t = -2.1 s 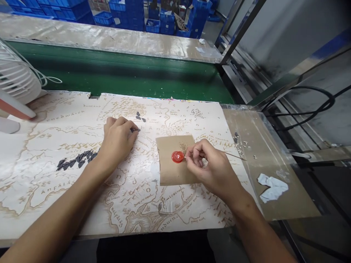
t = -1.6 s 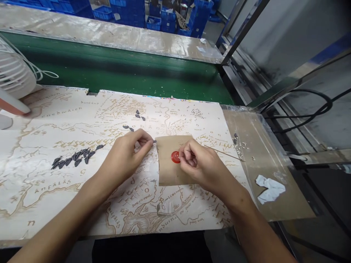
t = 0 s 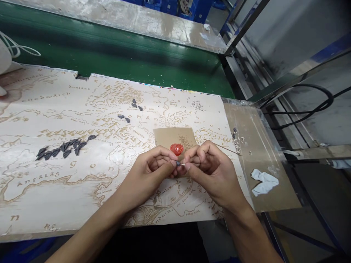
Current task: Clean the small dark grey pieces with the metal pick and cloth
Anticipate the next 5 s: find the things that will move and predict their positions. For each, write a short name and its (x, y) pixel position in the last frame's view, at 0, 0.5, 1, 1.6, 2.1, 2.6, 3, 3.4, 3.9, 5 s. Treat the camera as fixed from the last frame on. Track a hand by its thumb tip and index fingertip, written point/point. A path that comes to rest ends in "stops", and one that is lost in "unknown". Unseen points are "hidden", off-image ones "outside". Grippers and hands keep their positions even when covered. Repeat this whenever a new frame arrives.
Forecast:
small dark grey piece: (178, 163) (178, 164) (176, 163) (122, 143) hidden hidden hidden hidden hidden hidden
small dark grey piece: (128, 120) (128, 120) (128, 120) (128, 120) (128, 120) (128, 120) (128, 120) (128, 120) (128, 120) (136, 128)
tiny white pin: hidden hidden hidden hidden hidden (186, 125) (184, 146) (179, 152) (187, 150) (180, 149)
left hand: (181, 159)/(180, 163) (183, 159)/(180, 162) (180, 158)/(178, 160) (123, 144)/(121, 144) (93, 136)/(86, 126) (160, 139)/(161, 136) (191, 141)/(193, 147) (180, 151)/(182, 156) (170, 145)/(170, 150) (132, 128)/(132, 130)
right hand: (183, 164)/(202, 164) (182, 164)/(200, 166) (180, 163)/(198, 169) (202, 122)/(206, 119) (197, 114)/(198, 109) (187, 123)/(199, 120) (185, 142)/(201, 141) (179, 151)/(195, 151) (190, 149)/(201, 152) (185, 149)/(188, 154)

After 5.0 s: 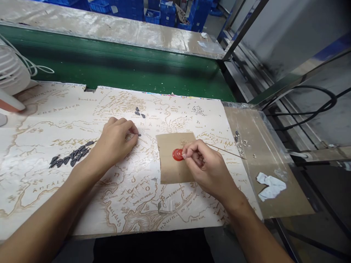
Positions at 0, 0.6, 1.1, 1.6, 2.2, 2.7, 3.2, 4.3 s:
small dark grey piece: (139, 135) (175, 161) (179, 167) (178, 167) (174, 166) (146, 155) hidden (101, 155)
small dark grey piece: (124, 125) (124, 125) (124, 125) (124, 125) (124, 125) (124, 125) (124, 125) (191, 158)
tiny white pin: (183, 154) (187, 161) (183, 167) (180, 167) (178, 165) hidden hidden hidden
left hand: (136, 135)/(136, 137) (177, 160)/(175, 160) (184, 167)/(181, 168) (183, 167)/(180, 168) (181, 167)/(177, 167) (145, 157)/(145, 157) unknown
right hand: (187, 154)/(190, 159) (188, 157)/(200, 159) (185, 164)/(195, 165) (181, 165)/(194, 168) (179, 163)/(194, 170) (207, 142)/(217, 146) (198, 122)/(203, 119) (195, 146)/(213, 150)

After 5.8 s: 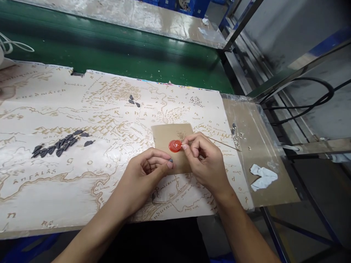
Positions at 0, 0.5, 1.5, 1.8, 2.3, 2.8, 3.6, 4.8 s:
small dark grey piece: (171, 161) (171, 161) (172, 158) (181, 160) (182, 162) (181, 164) (178, 164) hidden
tiny white pin: (182, 145) (182, 143) (189, 151) (192, 157) (187, 161) (183, 162) (179, 162) hidden
left hand: (182, 164)/(173, 160) (183, 165)/(175, 161) (180, 159)/(176, 157) (186, 159)/(183, 158) (186, 161)/(184, 160) (191, 162)/(185, 162) (188, 162)/(183, 162) (98, 116)/(93, 110)
right hand: (185, 146)/(198, 159) (186, 146)/(197, 157) (191, 151)/(205, 164) (195, 153)/(214, 168) (189, 157)/(209, 170) (185, 159)/(204, 173) (181, 163)/(196, 176) (182, 105)/(177, 108)

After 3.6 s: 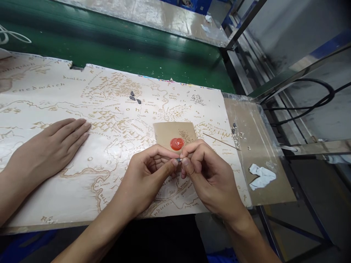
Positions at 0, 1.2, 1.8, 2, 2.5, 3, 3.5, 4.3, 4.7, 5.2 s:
small dark grey piece: (180, 161) hidden (63, 126) hidden hidden hidden hidden hidden hidden hidden
small dark grey piece: (139, 102) (139, 102) (155, 112) (161, 116) (185, 132) (191, 146) (189, 163) (179, 166) (177, 168) (174, 165)
tiny white pin: hidden hidden hidden hidden (188, 127) (190, 142) (189, 160) (182, 144) stops
left hand: (190, 160)/(185, 159) (98, 112)/(93, 106) (135, 100)/(139, 103) (142, 107)/(143, 109) (186, 130)/(189, 129) (193, 144)/(190, 148) (194, 159)/(191, 166) (184, 165)/(182, 165) (184, 169)/(182, 167) (182, 165)/(179, 165)
right hand: (183, 161)/(197, 174) (184, 103)/(178, 105) (181, 102)/(176, 105) (178, 104)/(176, 107) (187, 122)/(186, 128) (189, 139)/(195, 134) (182, 164)/(197, 151) (184, 144)/(189, 146) stops

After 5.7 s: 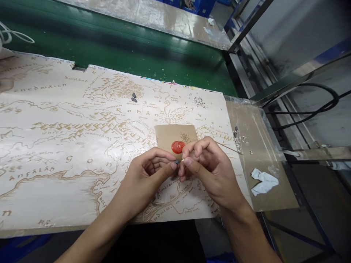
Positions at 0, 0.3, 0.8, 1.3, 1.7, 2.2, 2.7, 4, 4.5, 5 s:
small dark grey piece: (177, 162) (177, 160) (178, 162) (177, 162) (173, 166) hidden hidden (48, 141) stops
tiny white pin: (183, 161) (181, 160) (180, 161) (179, 162) (175, 165) hidden hidden hidden hidden hidden
tiny white pin: hidden hidden hidden hidden hidden hidden hidden (186, 167) (186, 164) (186, 148)
left hand: (186, 163)/(178, 161) (183, 161)/(178, 160) (187, 163)/(179, 162) (182, 164)/(177, 164) (178, 166)/(173, 166) unknown
right hand: (184, 157)/(196, 158) (182, 159)/(195, 159) (181, 162)/(195, 162) (179, 161)/(197, 167) (176, 166)/(190, 172) (206, 114)/(210, 111) (195, 116)/(203, 114) (183, 175)/(205, 179) (185, 166)/(205, 176) (189, 148)/(203, 159)

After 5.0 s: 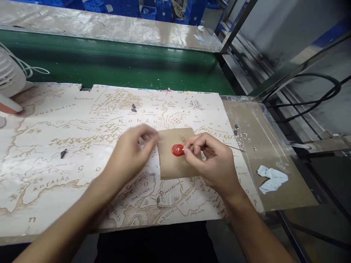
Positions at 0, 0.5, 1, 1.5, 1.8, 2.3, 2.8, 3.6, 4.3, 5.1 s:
small dark grey piece: (134, 110) (133, 109) (139, 118) (159, 152) (167, 162) (181, 166) (182, 167) (183, 169) (171, 166) hidden
tiny white pin: (183, 150) (183, 149) (181, 149) (186, 151) (187, 156) (188, 165) (187, 166) (185, 169) (175, 165) hidden
left hand: (157, 137)/(158, 136) (136, 110)/(137, 111) (137, 122)/(141, 122) (167, 153)/(161, 147) (171, 162)/(167, 163) (186, 167)/(184, 166) (187, 166)/(185, 166) (190, 170)/(185, 168) (174, 165)/(170, 165) unknown
right hand: (187, 150)/(200, 159) (189, 151)/(199, 157) (188, 152)/(195, 157) (193, 152)/(202, 160) (193, 158)/(201, 162) (190, 163)/(210, 162) (187, 163)/(208, 163) (185, 167)/(206, 168) (194, 158)/(210, 161) (188, 113)/(185, 107)

